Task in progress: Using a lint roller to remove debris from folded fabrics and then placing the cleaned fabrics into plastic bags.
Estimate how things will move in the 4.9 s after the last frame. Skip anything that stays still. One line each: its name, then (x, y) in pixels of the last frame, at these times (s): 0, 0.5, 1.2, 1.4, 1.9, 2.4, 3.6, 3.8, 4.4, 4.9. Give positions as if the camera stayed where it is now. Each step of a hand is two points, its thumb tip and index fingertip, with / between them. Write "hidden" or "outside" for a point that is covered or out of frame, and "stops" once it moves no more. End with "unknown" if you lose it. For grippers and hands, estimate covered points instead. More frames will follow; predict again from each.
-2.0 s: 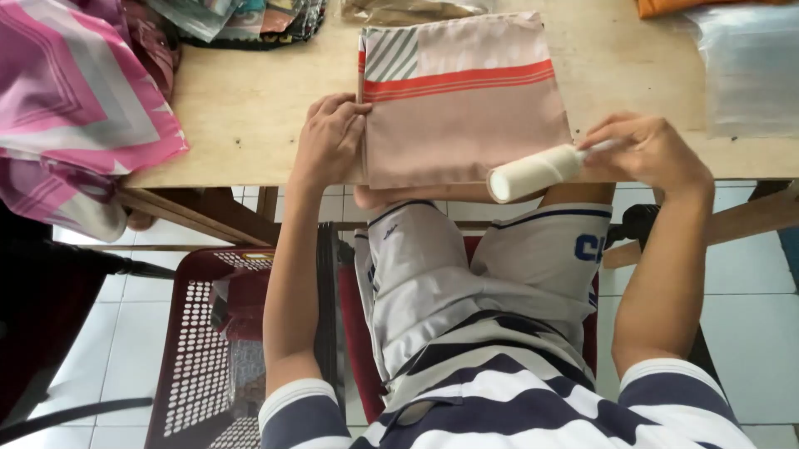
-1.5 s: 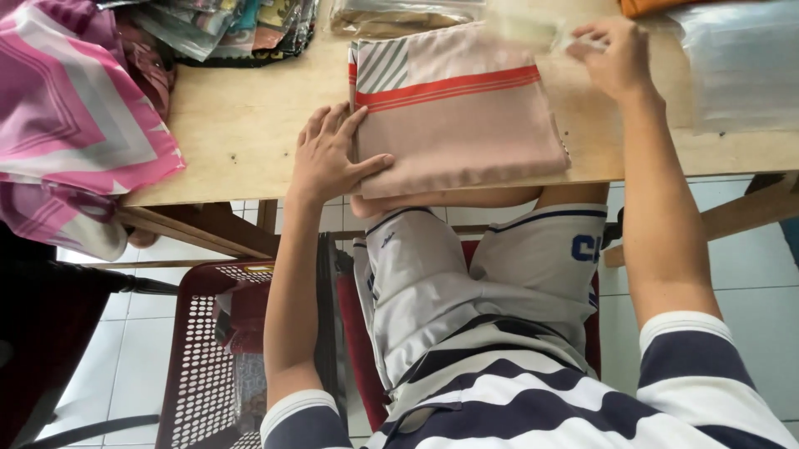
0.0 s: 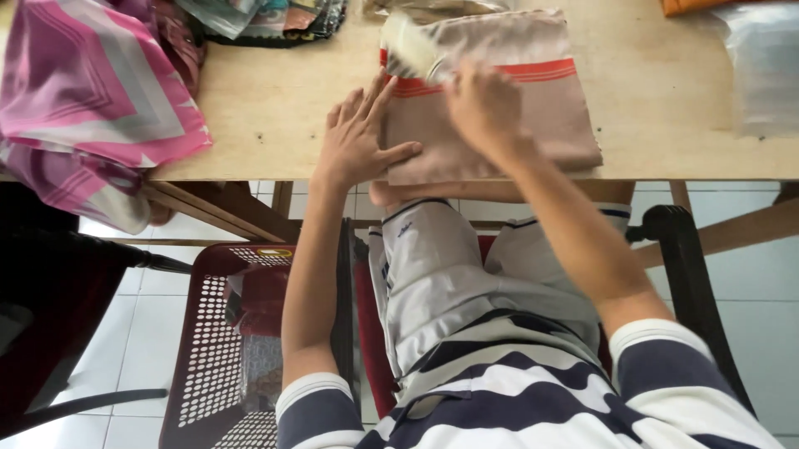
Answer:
white lint roller: (421, 55) (592, 53) (508, 91) (457, 128) (446, 165) (460, 178) (558, 105) (586, 70) (516, 47) (530, 55)
left hand: (422, 147)/(396, 78) (419, 147)/(396, 93) (422, 152)/(395, 92) (422, 157)/(395, 94) (420, 176)/(405, 97) (420, 180)/(403, 99) (418, 178)/(401, 95) (415, 145)/(401, 95) (426, 98)/(399, 60) (424, 99)/(398, 59)
right hand: (449, 80)/(460, 80) (581, 87)/(602, 82) (521, 132)/(528, 133) (472, 163)/(484, 166) (464, 207)/(476, 208) (477, 224)/(487, 225) (566, 144)/(571, 150) (581, 108)/(582, 119) (530, 81)/(533, 97) (537, 93)/(542, 96)

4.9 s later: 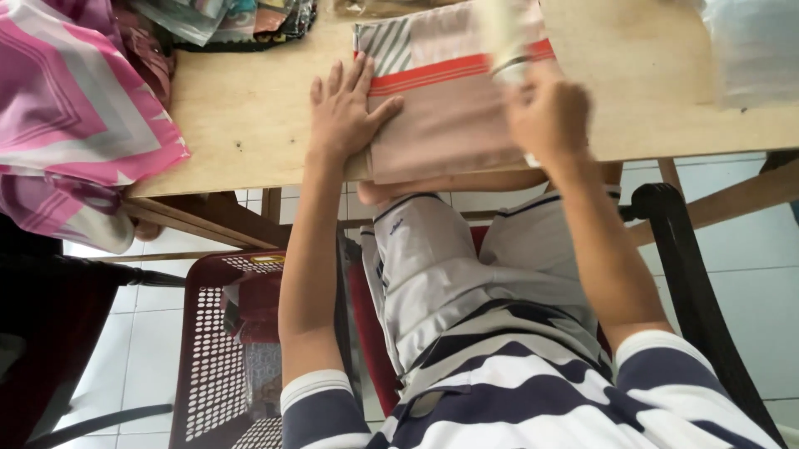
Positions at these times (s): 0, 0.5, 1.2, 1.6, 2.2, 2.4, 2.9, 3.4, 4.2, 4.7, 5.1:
white lint roller: (506, 45) (409, 59) (404, 118) (444, 52) (438, 109) (584, 71) (606, 109) (624, 113) (449, 56) (443, 57) hidden
left hand: (402, 99)/(373, 59) (341, 63)/(312, 38) (299, 63)/(293, 39) (370, 87)/(361, 64) (379, 95)/(364, 66) (380, 99)/(361, 67) (394, 134)/(359, 66) (404, 176)/(384, 97) (373, 105)/(364, 74) (391, 120)/(330, 61) (388, 120)/(323, 59)
right hand: (516, 83)/(521, 86) (428, 98)/(432, 98) (437, 130)/(425, 109) (460, 93)/(471, 94) (457, 145)/(474, 143) (583, 111)/(586, 112) (599, 148)/(615, 155) (616, 155)/(632, 160) (468, 94)/(483, 98) (453, 93)/(463, 99) unknown

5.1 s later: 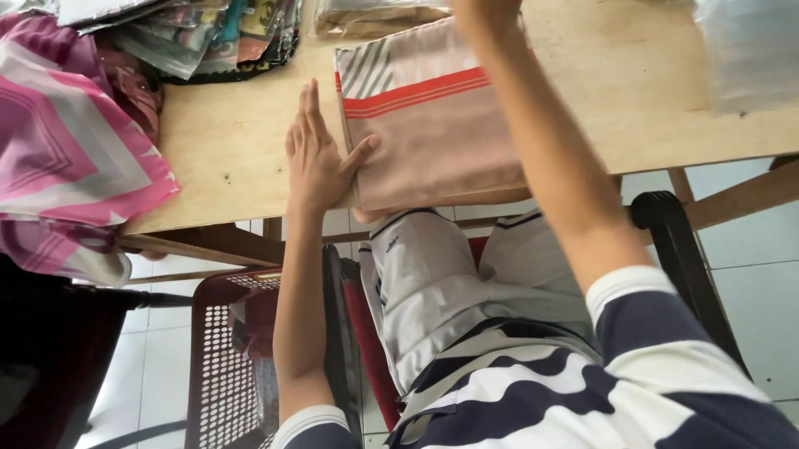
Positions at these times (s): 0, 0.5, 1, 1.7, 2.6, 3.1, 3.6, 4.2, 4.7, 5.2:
white lint roller: hidden hidden hidden hidden outside outside outside (524, 31) (551, 76) (619, 120)
folded beige scarf with red stripe: (442, 115) (444, 102) (456, 106) (479, 131) (483, 112) (481, 96) stops
left hand: (378, 140)/(308, 82) (431, 212)/(425, 178) (414, 183)/(406, 178) (332, 158)/(340, 145) (387, 56)/(375, 38) (386, 28)/(375, 1) (461, 148)/(446, 97) (435, 84)/(401, 42) (459, 147)/(423, 88) (449, 159)/(405, 97)

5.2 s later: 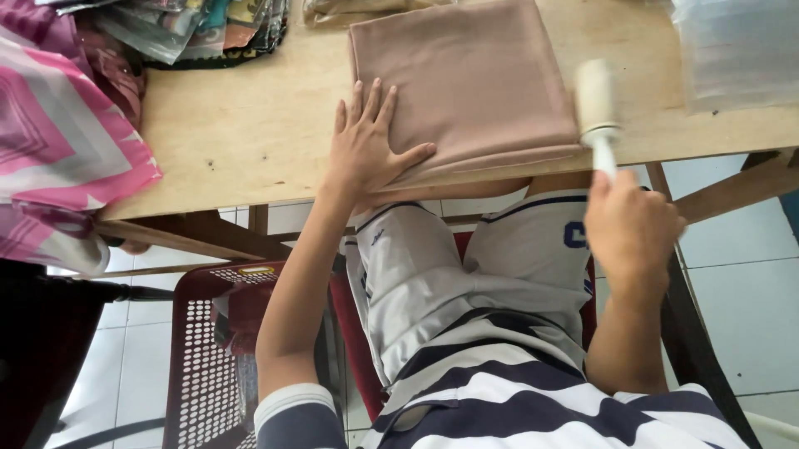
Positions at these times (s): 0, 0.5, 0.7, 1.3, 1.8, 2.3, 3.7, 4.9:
white lint roller: (597, 112) (413, 51) (347, 64) (416, 105) (382, 58) (392, 72) (549, 146) outside
left hand: (434, 146)/(392, 85) (420, 168)/(357, 104) (399, 210)/(333, 123) (378, 222)/(335, 119) (372, 181)/(327, 106) (317, 115)/(306, 88) (377, 150)/(367, 114) (452, 205)/(463, 154)
right hand: (596, 175)/(610, 197) (416, 115)/(433, 92) (376, 117)/(393, 101) (435, 181)/(450, 168) (450, 104)/(447, 90) (473, 74)/(438, 67) (611, 108)/(585, 104) (598, 7)/outside

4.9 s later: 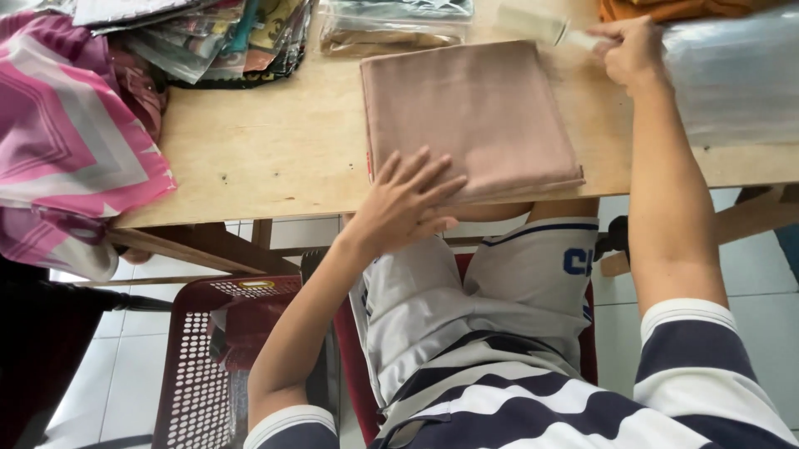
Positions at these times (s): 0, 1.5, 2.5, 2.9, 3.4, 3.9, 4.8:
white lint roller: (544, 27) (427, 25) (563, 108) (505, 150) (448, 143) (441, 114) (413, 97)
left hand: (454, 222)/(466, 174) (454, 227)/(468, 175) (427, 181)/(403, 139) (425, 183)/(400, 140) (390, 170)/(380, 131) (343, 138)/(347, 113) (345, 135)/(347, 113)
right hand: (596, 44)/(587, 27) (479, 55)/(467, 41) (553, 165)/(570, 158) (526, 220)/(537, 207) (466, 211)/(473, 197) (451, 176)/(458, 161) (479, 102)/(465, 98)

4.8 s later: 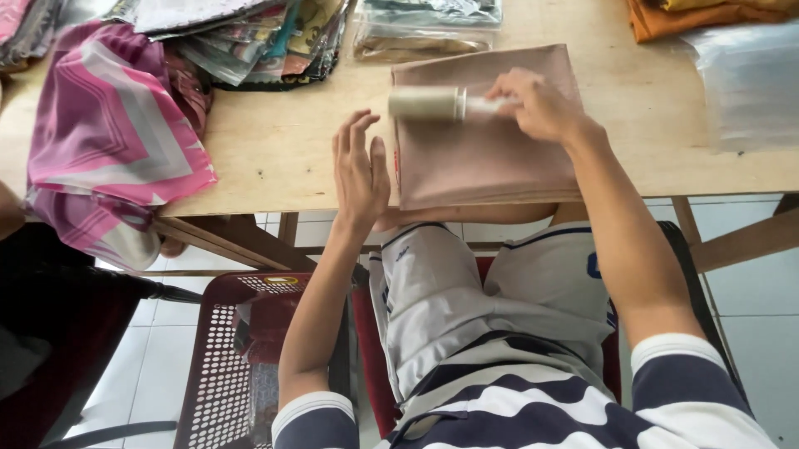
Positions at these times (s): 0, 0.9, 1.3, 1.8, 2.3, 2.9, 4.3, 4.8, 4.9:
white lint roller: (441, 104) (522, 203) (530, 71) (589, 57) (621, 174) (583, 87) (544, 168) (489, 180) (483, 182)
left hand: (376, 138)/(378, 117) (415, 161)/(409, 136) (415, 162)/(408, 136) (416, 162)/(408, 137) (416, 162)/(408, 138) (422, 170)/(419, 139) (421, 168)/(410, 134) (410, 161)/(408, 135) (406, 158)/(407, 135)
right hand: (506, 109)/(492, 105) (594, 166)/(567, 168) (591, 89)/(580, 80) (644, 80)/(640, 64) (687, 155)/(667, 147) (587, 139)/(597, 140) (563, 247)/(576, 234) (523, 250)/(532, 235) (515, 254)/(523, 241)

